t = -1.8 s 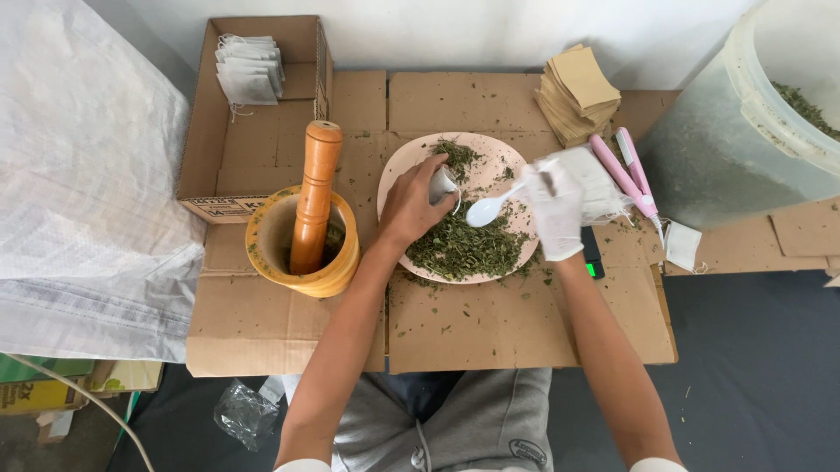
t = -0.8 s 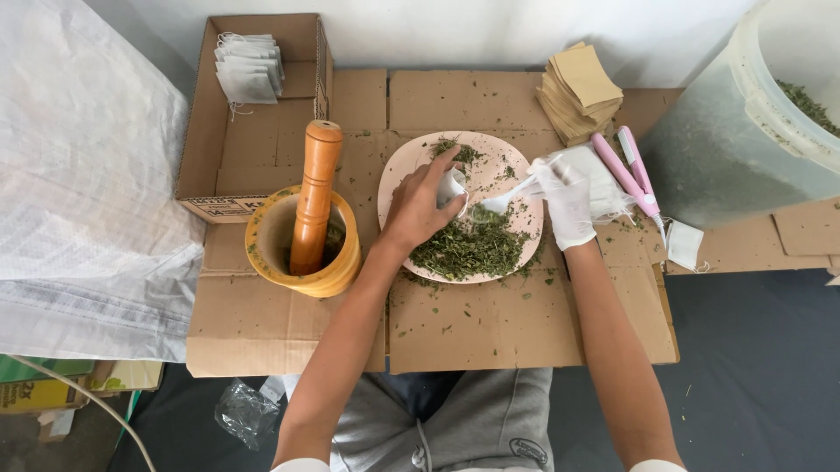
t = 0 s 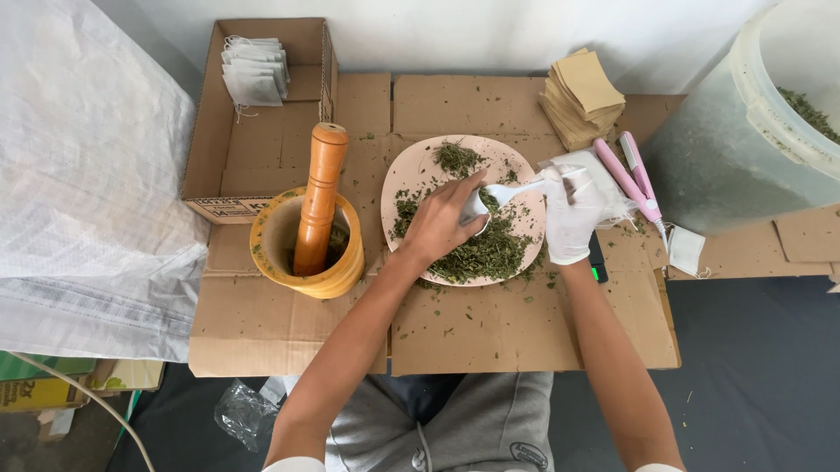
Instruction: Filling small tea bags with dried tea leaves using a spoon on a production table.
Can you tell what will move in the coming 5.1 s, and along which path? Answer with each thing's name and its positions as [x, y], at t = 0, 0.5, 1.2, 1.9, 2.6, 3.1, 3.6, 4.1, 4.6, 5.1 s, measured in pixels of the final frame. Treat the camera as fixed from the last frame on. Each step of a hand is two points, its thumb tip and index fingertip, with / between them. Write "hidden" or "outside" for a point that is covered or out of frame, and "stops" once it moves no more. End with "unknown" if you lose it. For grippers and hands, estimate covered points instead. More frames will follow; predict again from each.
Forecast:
white plastic spoon: [528, 187] [514, 199] [504, 202] [519, 186] [523, 192] [534, 187] [509, 206] [525, 189] [505, 208] [490, 220]
white drawstring tea bag: [474, 207] [477, 205] [456, 190] [445, 183] [455, 190] [477, 209] [477, 211] [467, 205] [453, 192] [461, 200]
left hand: [482, 219]/[482, 177] [478, 218]/[483, 181] [464, 202]/[461, 157] [456, 193]/[450, 147] [465, 202]/[462, 157] [483, 216]/[485, 179] [481, 220]/[486, 181] [479, 210]/[479, 165] [476, 188]/[455, 142] [482, 200]/[470, 157]
right hand: [549, 168]/[548, 174] [524, 191]/[534, 193] [526, 174]/[527, 182] [540, 165]/[541, 168] [550, 164]/[550, 163] [567, 163]/[561, 168] [511, 199]/[521, 201] [548, 165]/[551, 159] [520, 186]/[543, 169] [491, 205]/[487, 192]

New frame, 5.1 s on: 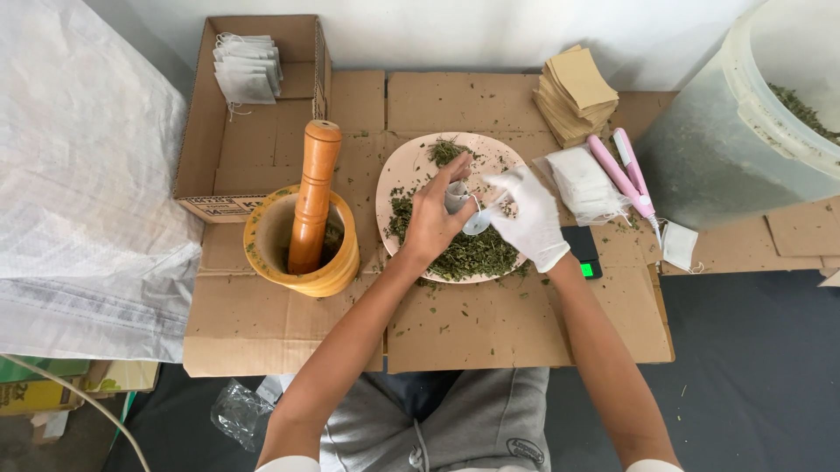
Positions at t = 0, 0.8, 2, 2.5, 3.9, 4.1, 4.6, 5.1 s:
white drawstring tea bag: [455, 198] [476, 195] [484, 180] [480, 192] [486, 192] [483, 193] stops
left hand: [477, 198]/[464, 154] [465, 179]/[472, 178] [476, 189]/[476, 196] [478, 191]/[473, 192] [476, 186]/[484, 192] [478, 188]/[480, 196] [461, 177]/[473, 179] [468, 180]/[479, 176]
right hand: [486, 202]/[481, 189] [488, 195]/[490, 196] [495, 182]/[498, 177] [491, 192]/[494, 183] [496, 185]/[501, 183] [493, 189]/[500, 183] [494, 188]/[502, 179] [484, 194]/[493, 178]

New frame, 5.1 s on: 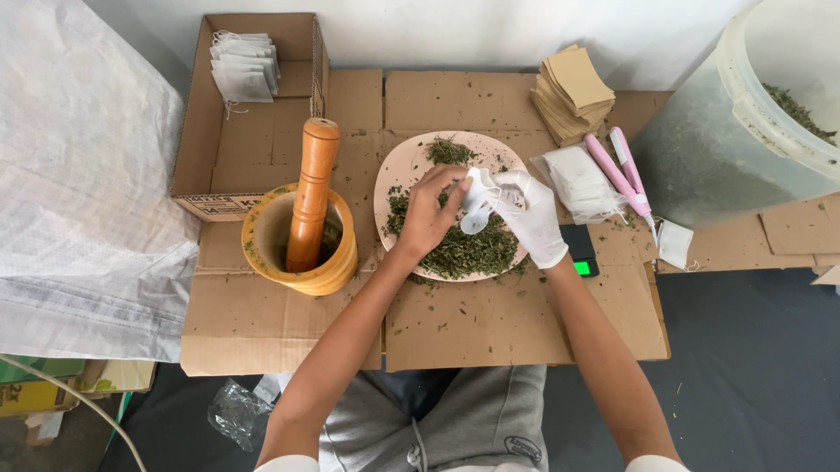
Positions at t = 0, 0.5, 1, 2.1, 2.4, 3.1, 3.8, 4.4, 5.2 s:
white plastic spoon: [482, 216] [493, 206] [481, 196] [478, 200] [485, 197] [538, 175] [519, 192] [533, 188] [528, 190]
white drawstring tea bag: [476, 190] [439, 162] [427, 157] [441, 161] [442, 163] [473, 203] stops
left hand: [466, 179]/[477, 175] [419, 152]/[437, 154] [407, 146]/[421, 148] [421, 148]/[436, 151] [423, 152]/[436, 152] [464, 187]/[478, 190] [476, 194]/[492, 195] [473, 193]/[490, 194] [469, 190]/[486, 189]
right hand: [482, 192]/[491, 176] [505, 201]/[504, 194] [483, 205]/[488, 195] [493, 185]/[480, 191] [510, 180]/[495, 180] [578, 158]/[565, 166] [535, 173]/[526, 191] [559, 169]/[543, 188] [553, 173]/[535, 186]

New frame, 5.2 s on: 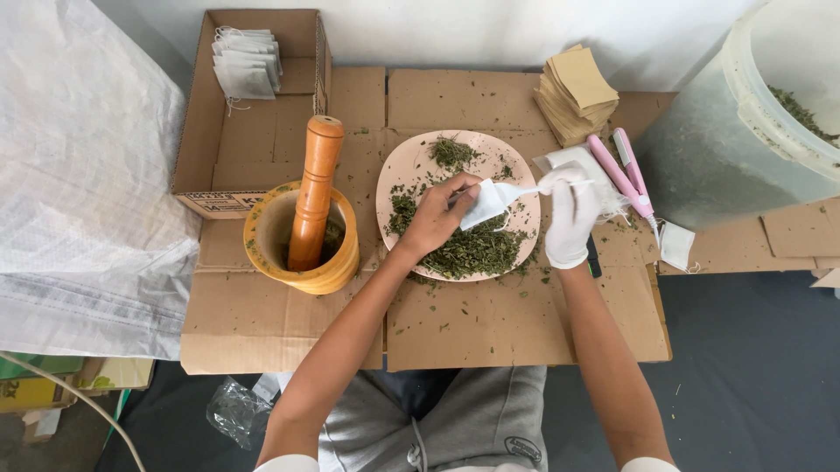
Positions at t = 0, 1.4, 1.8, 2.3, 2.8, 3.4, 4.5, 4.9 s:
white plastic spoon: [533, 190] [507, 186] [504, 192] [499, 201] [504, 202] hidden hidden hidden
white drawstring tea bag: [483, 205] [445, 175] [448, 175] [467, 185] [484, 182] [484, 180] [494, 178] [492, 180]
left hand: [473, 189]/[490, 189] [465, 169]/[466, 173] [452, 162]/[460, 166] [473, 190]/[473, 190] [492, 210]/[493, 191] [486, 191]/[491, 183] [488, 190]/[484, 199] [474, 180]/[479, 197]
right hand: [558, 174]/[540, 186] [524, 174]/[530, 172] [513, 189]/[535, 184] [510, 176]/[517, 178] [517, 171]/[512, 172] [499, 186]/[506, 185] [514, 173]/[520, 187] [509, 179]/[516, 189]

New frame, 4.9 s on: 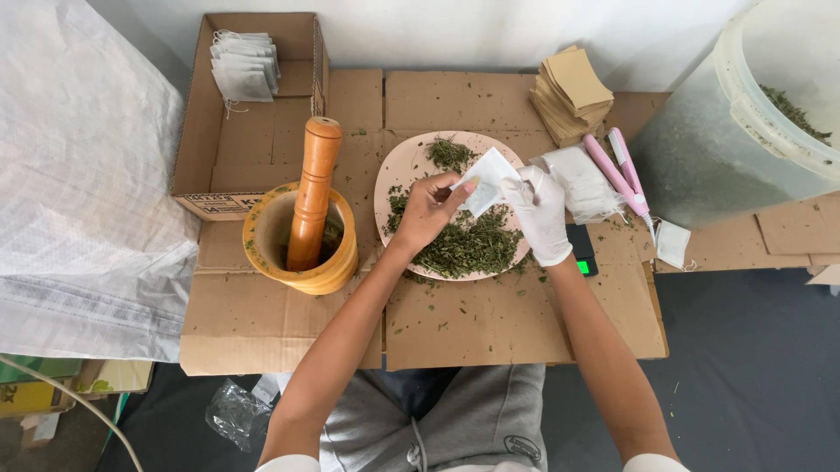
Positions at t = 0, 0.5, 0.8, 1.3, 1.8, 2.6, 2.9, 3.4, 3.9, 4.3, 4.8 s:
white plastic spoon: hidden hidden hidden hidden hidden [470, 207] [495, 203] stops
white drawstring tea bag: [487, 181] [478, 189] [479, 196] [483, 196] [486, 187] [495, 182] [558, 179] [573, 224] stops
left hand: [470, 181]/[475, 198] [482, 187]/[480, 199] [475, 184]/[476, 198] [482, 189]/[481, 198] [491, 210]/[492, 190] [453, 173]/[469, 164] [462, 182]/[453, 153] [478, 192]/[457, 153] stops
right hand: [504, 180]/[511, 190] [499, 191]/[502, 188] [493, 190]/[501, 194] [493, 188]/[502, 196] [505, 182]/[509, 189] [510, 178]/[513, 180] [578, 166]/[580, 158] [582, 207]/[589, 198] [602, 201]/[609, 188] [600, 200]/[614, 188] [611, 195]/[618, 192]

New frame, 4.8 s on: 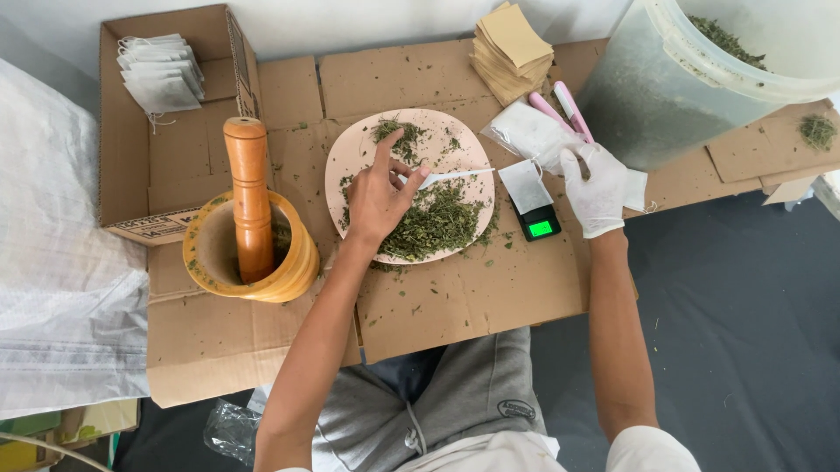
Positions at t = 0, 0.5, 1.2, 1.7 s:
white drawstring tea bag: [525, 186] [525, 186] [542, 180] [490, 168]
left hand: [426, 168]/[399, 132] [418, 163]/[397, 131] [415, 170]/[399, 136] [445, 192]/[442, 166]
right hand: [562, 150]/[569, 146] [556, 152]/[565, 159] [545, 169]/[556, 163] [501, 161]/[505, 153]

